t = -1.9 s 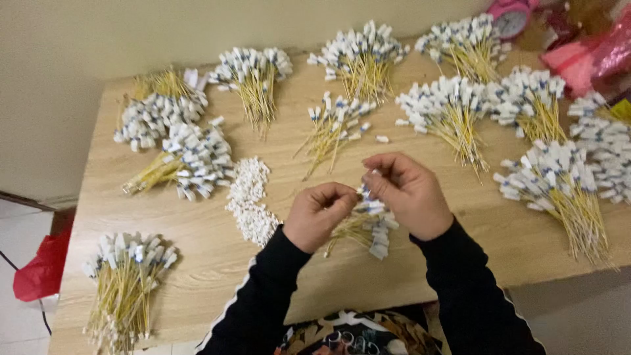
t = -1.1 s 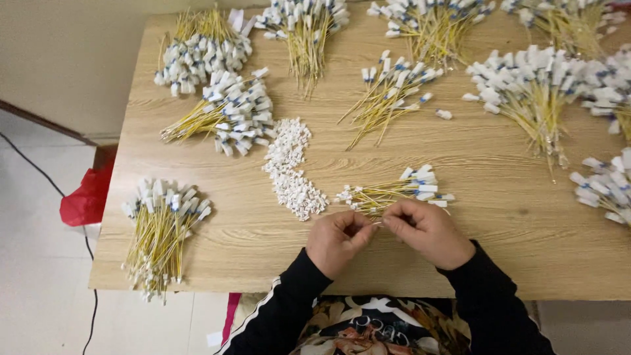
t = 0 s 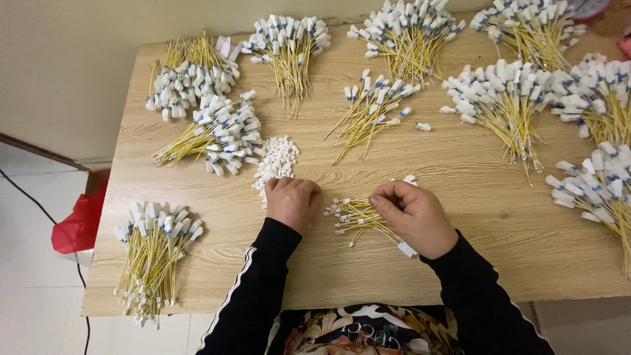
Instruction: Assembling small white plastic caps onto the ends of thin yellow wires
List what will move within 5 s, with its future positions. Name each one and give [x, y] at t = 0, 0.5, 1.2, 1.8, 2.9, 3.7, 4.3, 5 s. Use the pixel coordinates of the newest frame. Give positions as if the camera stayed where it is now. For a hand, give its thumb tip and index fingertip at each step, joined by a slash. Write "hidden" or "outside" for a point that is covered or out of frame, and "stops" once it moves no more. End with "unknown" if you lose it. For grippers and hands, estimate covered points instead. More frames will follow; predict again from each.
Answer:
yellow wire with white connector: [390, 201] [387, 202] [384, 187] [390, 180] [384, 182] [386, 189] [384, 187] hidden
left hand: [315, 194]/[316, 192] [317, 199]/[312, 191] [349, 181]/[350, 169] [353, 180]/[355, 168] [346, 177]/[350, 167] [352, 182]/[355, 172] [362, 185]/[363, 175] [372, 146]/[357, 157]
right hand: [374, 200]/[373, 200] [371, 201]/[369, 201] [367, 184]/[365, 185] [375, 175]/[376, 184] [375, 185]/[365, 183] [370, 184]/[373, 188] [368, 185]/[372, 189] [366, 206]/[371, 201]

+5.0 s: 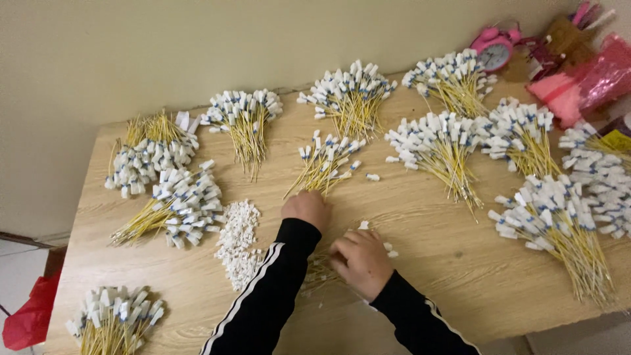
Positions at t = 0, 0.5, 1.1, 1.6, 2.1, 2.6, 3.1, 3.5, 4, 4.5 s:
yellow wire with white connector: hidden [339, 210] [343, 225] [340, 242] [341, 246] [335, 244] [344, 268] [350, 252] stops
left hand: [328, 200]/[316, 211] [332, 224]/[328, 225] [315, 256]/[316, 237] [330, 254]/[333, 246] [338, 255]/[343, 249] [311, 249]/[314, 248] [322, 275]/[320, 274] [271, 253]/[268, 246] stops
right hand: [329, 261]/[334, 255] [358, 193]/[360, 194] [335, 230]/[336, 212] [341, 244]/[342, 220] [345, 248]/[346, 224] [360, 229]/[367, 205] [328, 271]/[327, 269] [338, 248]/[337, 251] [332, 252]/[330, 252] [329, 255]/[328, 253]

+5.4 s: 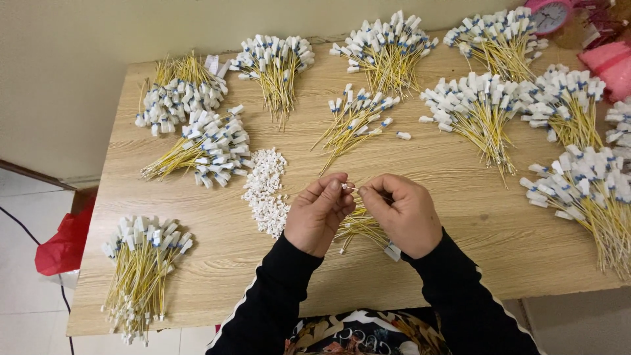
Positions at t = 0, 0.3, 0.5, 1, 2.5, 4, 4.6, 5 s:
yellow wire with white connector: [378, 194] [378, 195] [378, 196] [375, 197] [373, 197] [354, 186] stops
yellow wire with white connector: [401, 135] [401, 135] [401, 135] [401, 135] [401, 135] [402, 138] [402, 187] [389, 189]
left hand: [335, 182]/[344, 175] [335, 183]/[343, 175] [335, 184]/[343, 177] [339, 188]/[346, 181] [335, 187]/[341, 182] [332, 198]/[334, 190] [396, 188]/[393, 181] [338, 196]/[343, 198]
right hand: [363, 189]/[362, 197] [362, 190]/[363, 199] [361, 190]/[363, 201] [357, 194]/[359, 203] [356, 194]/[360, 195] [399, 140]/[400, 137] [417, 188]/[416, 176] [430, 188]/[435, 172]

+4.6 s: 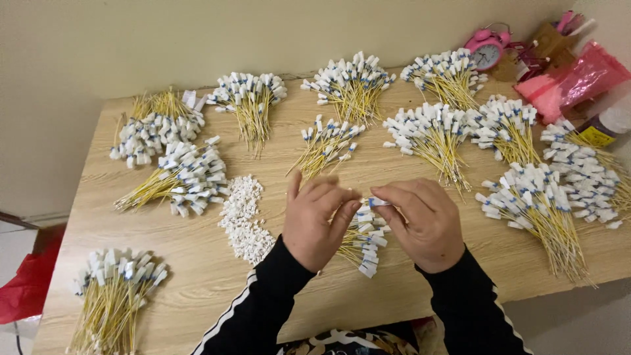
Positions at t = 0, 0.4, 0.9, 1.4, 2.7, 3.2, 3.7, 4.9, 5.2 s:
yellow wire with white connector: [363, 201] [354, 204] [343, 239] [352, 220] [347, 220] stops
left hand: [359, 203]/[357, 197] [309, 214]/[315, 216] [324, 244]/[323, 244] [269, 218]/[261, 215] [307, 211]/[315, 206] [308, 211]/[317, 210] [315, 216]/[321, 214] [309, 212]/[309, 204] [310, 212]/[311, 205]
right hand: [377, 202]/[375, 191] [391, 202]/[393, 187] [331, 242]/[327, 240] [338, 217]/[336, 221] [331, 218]/[329, 219] [328, 218]/[328, 222] [323, 224]/[327, 225] [327, 219]/[330, 221] [328, 219]/[332, 221]

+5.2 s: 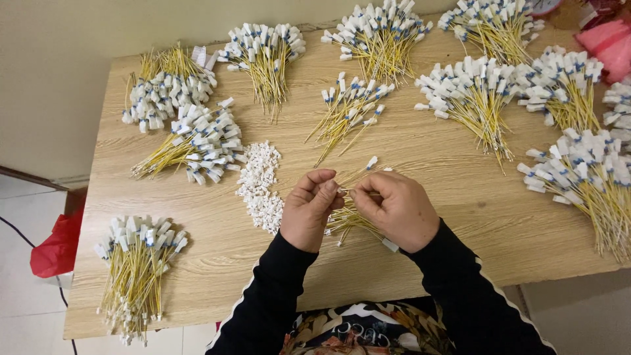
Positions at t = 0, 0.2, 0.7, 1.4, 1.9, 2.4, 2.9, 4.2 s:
yellow wire with white connector: [355, 138] [355, 138] [355, 138] [355, 138] [358, 137] [365, 139] [386, 161] [372, 189]
left hand: [333, 184]/[333, 176] [333, 184]/[333, 176] [333, 184]/[333, 177] [337, 187]/[335, 178] [325, 194]/[326, 196] [336, 179]/[331, 166] [368, 178]/[372, 178] [275, 185]/[271, 179]
right hand: [354, 193]/[357, 195] [354, 192]/[358, 196] [352, 193]/[358, 197] [347, 192]/[354, 195] [387, 112]/[379, 107] [396, 120]/[391, 113] [410, 149]/[411, 152] [358, 190]/[354, 191]

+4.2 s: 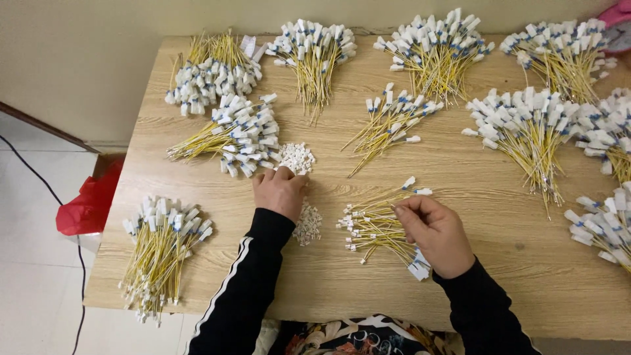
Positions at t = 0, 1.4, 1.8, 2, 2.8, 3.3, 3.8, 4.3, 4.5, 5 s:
yellow wire with white connector: [413, 213] [425, 220] [422, 220] [419, 219] [411, 210] [417, 213] [413, 214] [400, 207] hidden hidden
yellow wire with white connector: [385, 150] [385, 150] [385, 150] [385, 150] [385, 150] [385, 150] [385, 150] [385, 150] [385, 147] [398, 165]
small white plastic cap: hidden [383, 203] [382, 204] [387, 207] [373, 194] [382, 201] [384, 204] hidden hidden hidden
left hand: [308, 187]/[304, 181] [377, 204]/[381, 194] [376, 204]/[381, 195] [381, 209]/[384, 201] [365, 194]/[371, 188] [375, 200]/[378, 193] [380, 204]/[384, 195] [373, 200]/[374, 193] [361, 200]/[362, 196] [375, 190]/[374, 173]
right hand: [399, 211]/[394, 211] [404, 214]/[403, 222] [403, 214]/[404, 220] [397, 215]/[402, 223] [399, 218]/[390, 215] [398, 208]/[402, 211] [394, 208]/[399, 213] [385, 202]/[388, 199] [420, 147]/[423, 143] [429, 167]/[428, 156]

